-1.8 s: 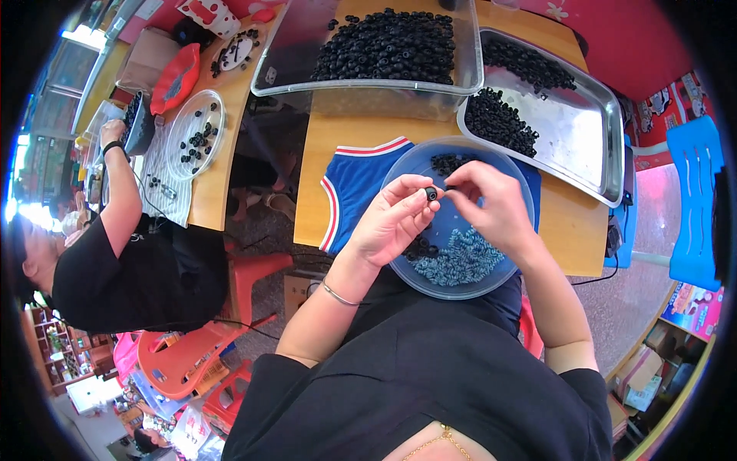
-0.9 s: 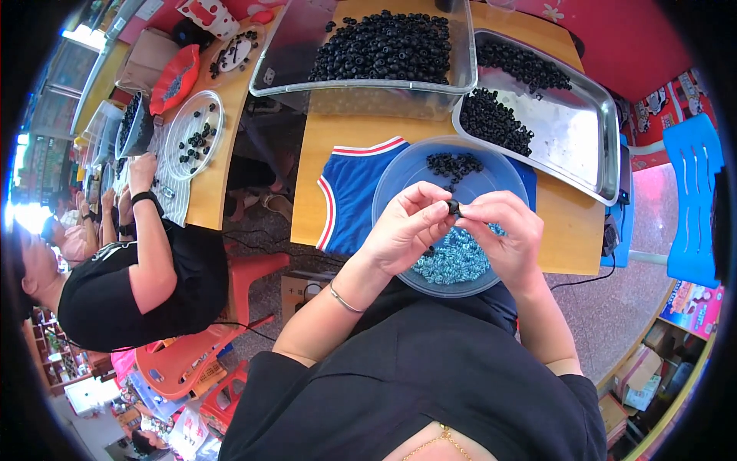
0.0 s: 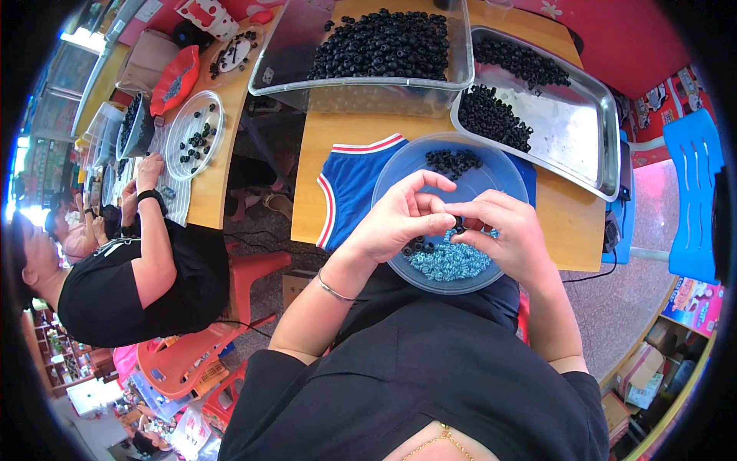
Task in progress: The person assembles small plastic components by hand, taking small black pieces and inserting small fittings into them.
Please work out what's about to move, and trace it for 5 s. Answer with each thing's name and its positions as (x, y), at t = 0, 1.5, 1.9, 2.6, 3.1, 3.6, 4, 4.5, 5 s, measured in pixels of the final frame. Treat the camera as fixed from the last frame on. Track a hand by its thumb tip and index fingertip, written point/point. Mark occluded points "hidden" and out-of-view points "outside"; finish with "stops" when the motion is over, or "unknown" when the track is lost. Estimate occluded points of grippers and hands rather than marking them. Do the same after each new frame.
black plastic bead shell: hidden hidden hidden (434, 214) (451, 210) (446, 203) (442, 203) (447, 200) (454, 208)
left hand: (452, 214)/(454, 188) (404, 201)/(411, 193) (397, 182)/(397, 172) (431, 218)/(436, 202) (444, 207)/(451, 197) (441, 201)/(443, 191) (437, 199)/(441, 189) (438, 199)/(443, 187) (443, 203)/(448, 193)
right hand: (461, 233)/(460, 206) (435, 221)/(425, 209) (420, 205)/(416, 201) (459, 203)/(453, 192) (465, 210)/(463, 187) (483, 197)/(483, 177) (462, 195)/(458, 184) (475, 200)/(476, 184) (464, 216)/(471, 200)

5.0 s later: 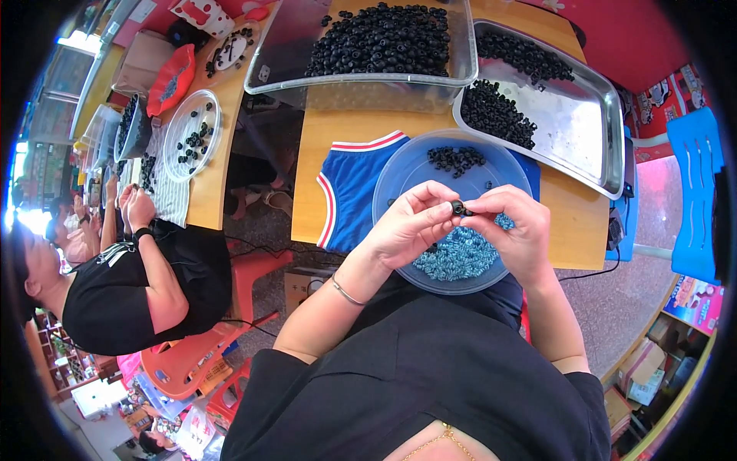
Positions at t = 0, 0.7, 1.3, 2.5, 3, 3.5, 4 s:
black plastic bead shell: (457, 207) (456, 213) (462, 225) hidden hidden hidden hidden
black plastic bead shell: hidden hidden hidden (424, 214) (439, 195) (447, 196) (455, 206)
left hand: (446, 203)/(450, 192) (449, 207)/(455, 195) (461, 220)/(470, 177) (428, 217)/(433, 208) (440, 195)/(446, 187) (444, 194)/(449, 183) (451, 201)/(457, 192)
right hand: (468, 216)/(474, 200) (462, 223)/(472, 207) (457, 239)/(460, 215) (492, 207)/(486, 204) (488, 184)/(489, 170) (470, 185)/(471, 174) (466, 209)/(469, 200)

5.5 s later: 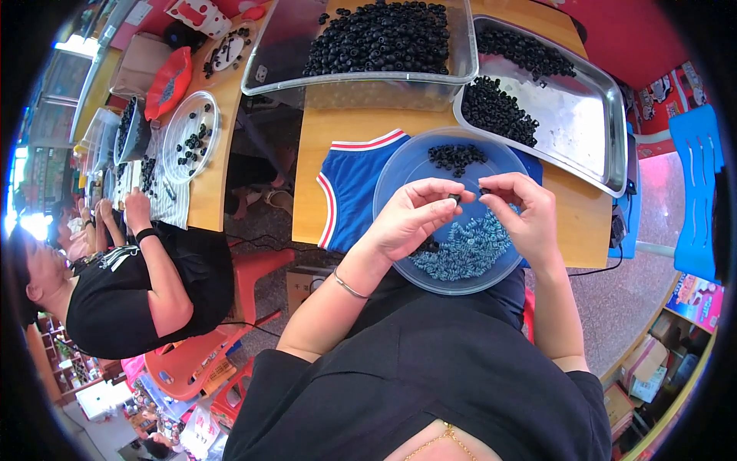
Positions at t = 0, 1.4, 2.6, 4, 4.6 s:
black plastic bead shell: (454, 199) (462, 217) hidden hidden hidden
left hand: (451, 199)/(462, 183) (458, 206)/(463, 188) (427, 221)/(429, 204) (436, 190)/(438, 179) (436, 187)/(448, 176)
right hand: (489, 194)/(488, 179) (465, 230)/(467, 209) (492, 202)/(494, 194) (469, 186)/(466, 168) (476, 190)/(478, 180)

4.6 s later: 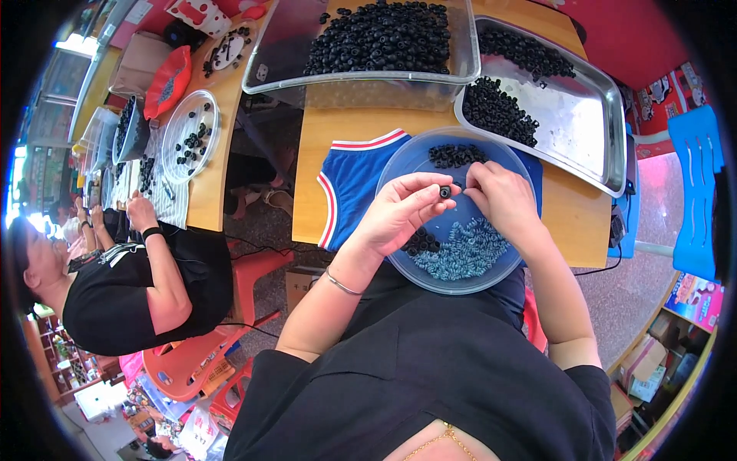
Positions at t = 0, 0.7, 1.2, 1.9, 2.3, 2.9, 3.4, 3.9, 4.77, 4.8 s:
black plastic bead shell: (444, 191) (457, 203) (458, 206) (458, 227) (465, 215) hidden hidden hidden hidden hidden
black plastic bead shell: hidden hidden hidden hidden hidden hidden hidden (426, 203) (437, 191) (438, 191)
left hand: (437, 186)/(449, 175) (449, 201)/(457, 188) (450, 202)/(458, 190) (458, 215)/(461, 183) (465, 206)/(465, 177) (430, 179)/(435, 162) (422, 231)/(427, 221) (434, 211)/(434, 197) (433, 189)/(440, 180) (433, 188)/(440, 179)
right hand: (476, 190)/(478, 179) (474, 206)/(475, 195) (469, 211)/(478, 202) (463, 237)/(465, 216) (463, 227)/(466, 207) (449, 237)/(447, 228) (485, 193)/(481, 189) (476, 197)/(479, 190) (462, 209)/(460, 202) (464, 204)/(461, 197)

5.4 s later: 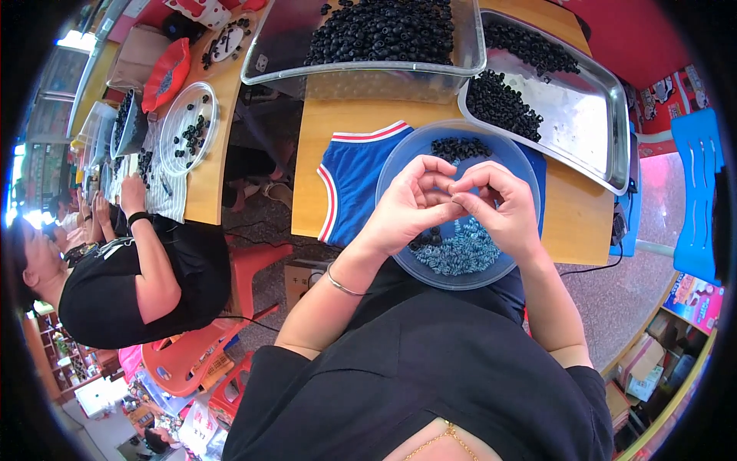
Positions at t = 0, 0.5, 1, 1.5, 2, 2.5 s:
small black plastic insert: hidden hidden hidden hidden (486, 192) (471, 205)
left hand: (461, 201)/(456, 168) (465, 206)/(456, 161) (455, 198)/(453, 181) (443, 191)/(449, 179) (445, 190)/(451, 179) (450, 195)/(452, 183)
right hand: (463, 191)/(464, 183) (465, 197)/(465, 188) (487, 188)/(475, 168) (490, 190)/(474, 191) (489, 195)/(484, 172) (470, 211)/(478, 197)

